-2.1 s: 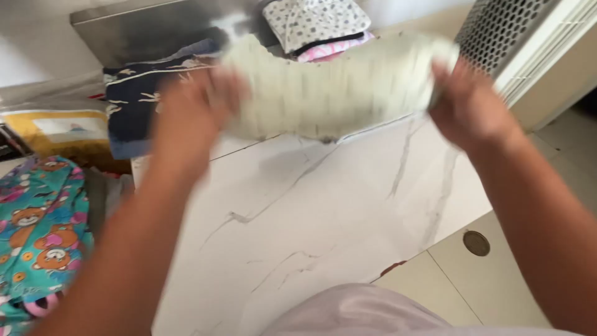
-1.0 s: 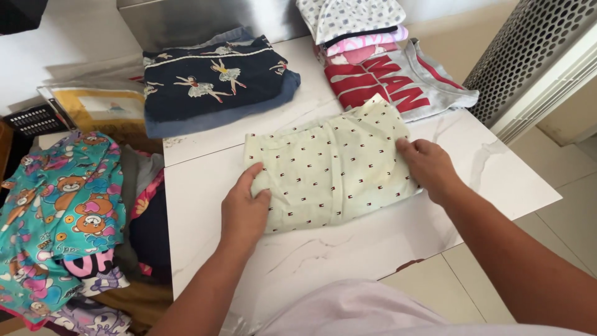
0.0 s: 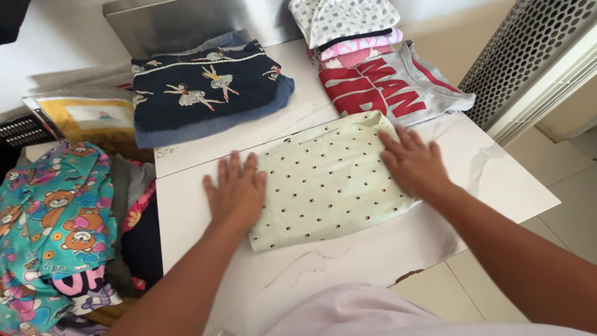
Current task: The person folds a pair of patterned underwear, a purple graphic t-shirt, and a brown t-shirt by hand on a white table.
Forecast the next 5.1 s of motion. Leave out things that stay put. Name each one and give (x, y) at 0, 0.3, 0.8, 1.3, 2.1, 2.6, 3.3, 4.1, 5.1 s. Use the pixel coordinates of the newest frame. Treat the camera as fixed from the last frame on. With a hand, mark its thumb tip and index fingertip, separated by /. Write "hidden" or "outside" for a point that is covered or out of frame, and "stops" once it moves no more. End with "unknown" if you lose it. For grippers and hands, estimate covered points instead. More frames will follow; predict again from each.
pale green patterned boxer shorts: (328, 179) (328, 179) (333, 154) (352, 139) (356, 171) (363, 174) (364, 174) (334, 168) (195, 70)
left hand: (262, 173)/(252, 154) (326, 194)/(327, 172) (354, 168)/(354, 163) (312, 156)/(310, 138) (286, 183)/(274, 192) (342, 172)/(345, 157) (307, 154)/(277, 154) (272, 187)/(249, 151) (122, 98)/(132, 74)
right hand: (384, 155)/(382, 132) (431, 166)/(430, 164) (386, 204)/(364, 201) (421, 130)/(419, 126) (431, 178)/(449, 173) (378, 184)/(381, 157) (422, 176)/(426, 178) (404, 171)/(425, 144) (261, 54)/(240, 39)

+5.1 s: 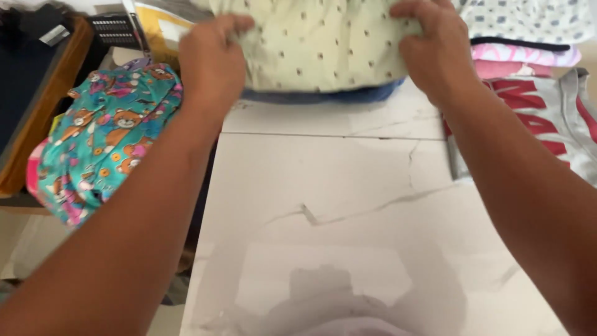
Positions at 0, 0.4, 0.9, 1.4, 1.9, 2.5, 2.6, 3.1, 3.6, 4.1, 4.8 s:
pale green patterned boxer shorts: (322, 39) (302, 34) stops
teal teddy bear print shorts: (104, 131) (104, 131) (104, 131) (104, 131) (102, 134) (188, 121) (260, 121) (416, 244) (408, 224) (374, 241) (404, 227)
left hand: (230, 43)/(249, 19) (238, 46)/(247, 27) (297, 71)/(292, 46) (138, 164)/(130, 157) (121, 150)/(131, 157) (203, 174)/(169, 142) (224, 171)/(214, 154) (360, 216)/(371, 201) (423, 249)/(424, 253) (412, 185)/(433, 191) (328, 177)/(346, 132)
right hand: (408, 42)/(391, 13) (371, 58)/(361, 39) (306, 73)/(305, 48) (213, 135)/(212, 134) (142, 178)/(144, 183) (277, 87)/(264, 74) (347, 87)/(330, 71) outside/(547, 308) (461, 215)/(482, 190) (415, 212)/(386, 206) (559, 195)/(534, 176)

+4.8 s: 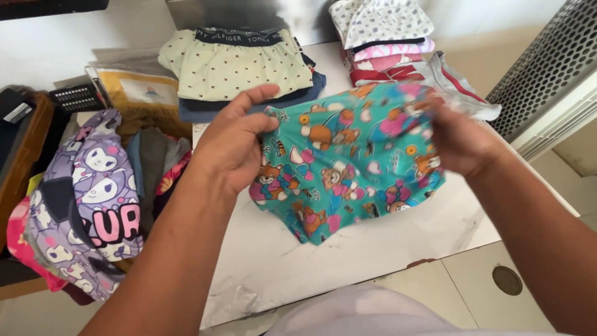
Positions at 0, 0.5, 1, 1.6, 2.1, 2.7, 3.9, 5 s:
teal teddy bear print shorts: (345, 159) (348, 144) (356, 142) (313, 160) (329, 181) (328, 184) (323, 175) (337, 115)
left hand: (275, 119)/(279, 90) (282, 114)/(281, 105) (262, 101)/(257, 95) (262, 71)/(266, 62) (273, 188)/(253, 212) (258, 152)/(247, 146) (306, 170)/(293, 145) (275, 86)/(272, 77)
right hand: (426, 102)/(413, 99) (434, 105)/(430, 85) (442, 115)/(436, 95) (400, 159)/(394, 167) (377, 151)/(381, 157) (344, 128)/(352, 119) (332, 155)/(327, 132) (404, 73)/(395, 65)

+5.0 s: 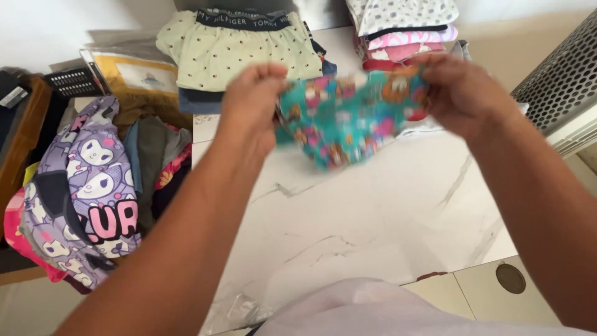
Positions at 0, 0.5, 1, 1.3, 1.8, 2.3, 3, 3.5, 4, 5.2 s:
teal teddy bear print shorts: (350, 117) (360, 173) (360, 170) (346, 152) (377, 123) (375, 154) (373, 176) (373, 175) (366, 178) (360, 178)
left hand: (284, 84)/(281, 74) (313, 204)/(319, 208) (329, 197)/(332, 179) (372, 184)/(367, 168) (353, 98)/(367, 101) (319, 171)/(315, 167) (343, 161)/(350, 144) (352, 143)/(346, 119) (348, 149)/(333, 145) (357, 193)/(351, 165)
right hand: (426, 71)/(416, 61) (434, 198)/(423, 191) (415, 176)/(431, 184) (408, 143)/(401, 146) (434, 130)/(374, 135) (421, 158)/(432, 145) (401, 173)/(406, 151) (391, 149)/(403, 134) (378, 157)/(380, 151) (369, 196)/(371, 163)

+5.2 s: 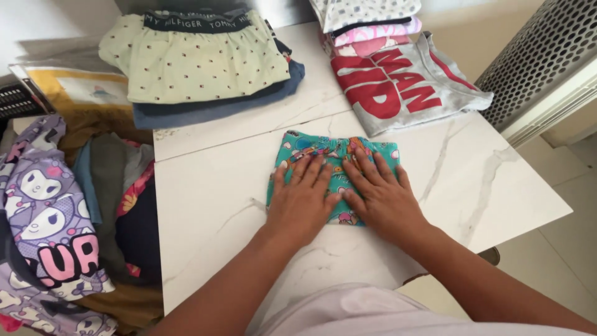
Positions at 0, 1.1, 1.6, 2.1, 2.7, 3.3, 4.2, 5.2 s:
teal teddy bear print shorts: (338, 177) (378, 64) outside outside outside stops
purple cartoon graphic t-shirt: (45, 219) (45, 219) (45, 219) (45, 219) (45, 219) (43, 215) (141, 197) (313, 206)
left hand: (336, 193)/(328, 165) (317, 71)/(337, 60) outside/(331, 5) (339, 38)/outside (257, 130)/(265, 129) (100, 240)/(87, 233) (252, 192)/(225, 155) (254, 233)/(251, 229)
right hand: (349, 195)/(347, 161) (418, 51)/(409, 53) unknown

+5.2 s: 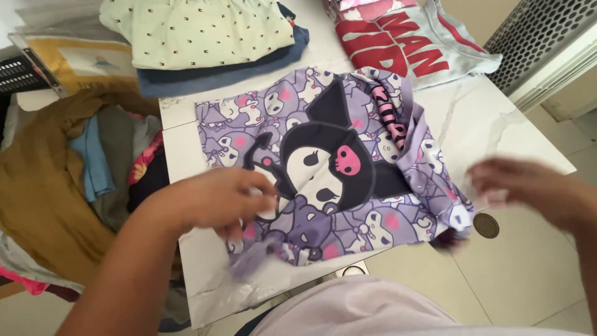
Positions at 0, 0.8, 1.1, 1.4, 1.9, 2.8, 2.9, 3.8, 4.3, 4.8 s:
purple cartoon graphic t-shirt: (326, 168) (311, 185) (309, 186) (312, 186) (302, 147) (312, 153) (312, 154) (322, 139) (342, 112) (341, 151)
left hand: (274, 193)/(269, 192) (167, 171)/(164, 166) (185, 160)/(173, 159) (170, 168)/(156, 141) (127, 140)/(126, 112) (275, 197)/(250, 180) (268, 192)/(250, 177) (175, 190)/(187, 183) (168, 158)/(178, 154) (206, 214)/(218, 208)
right hand: (491, 164)/(484, 176) (431, 96)/(427, 91) (451, 85)/(443, 92) (437, 89)/(423, 95) (473, 13)/(468, 11) (379, 146)/(381, 115) (375, 137)/(373, 113) (457, 100)/(456, 91) (483, 75)/(490, 72) (470, 129)/(467, 122)

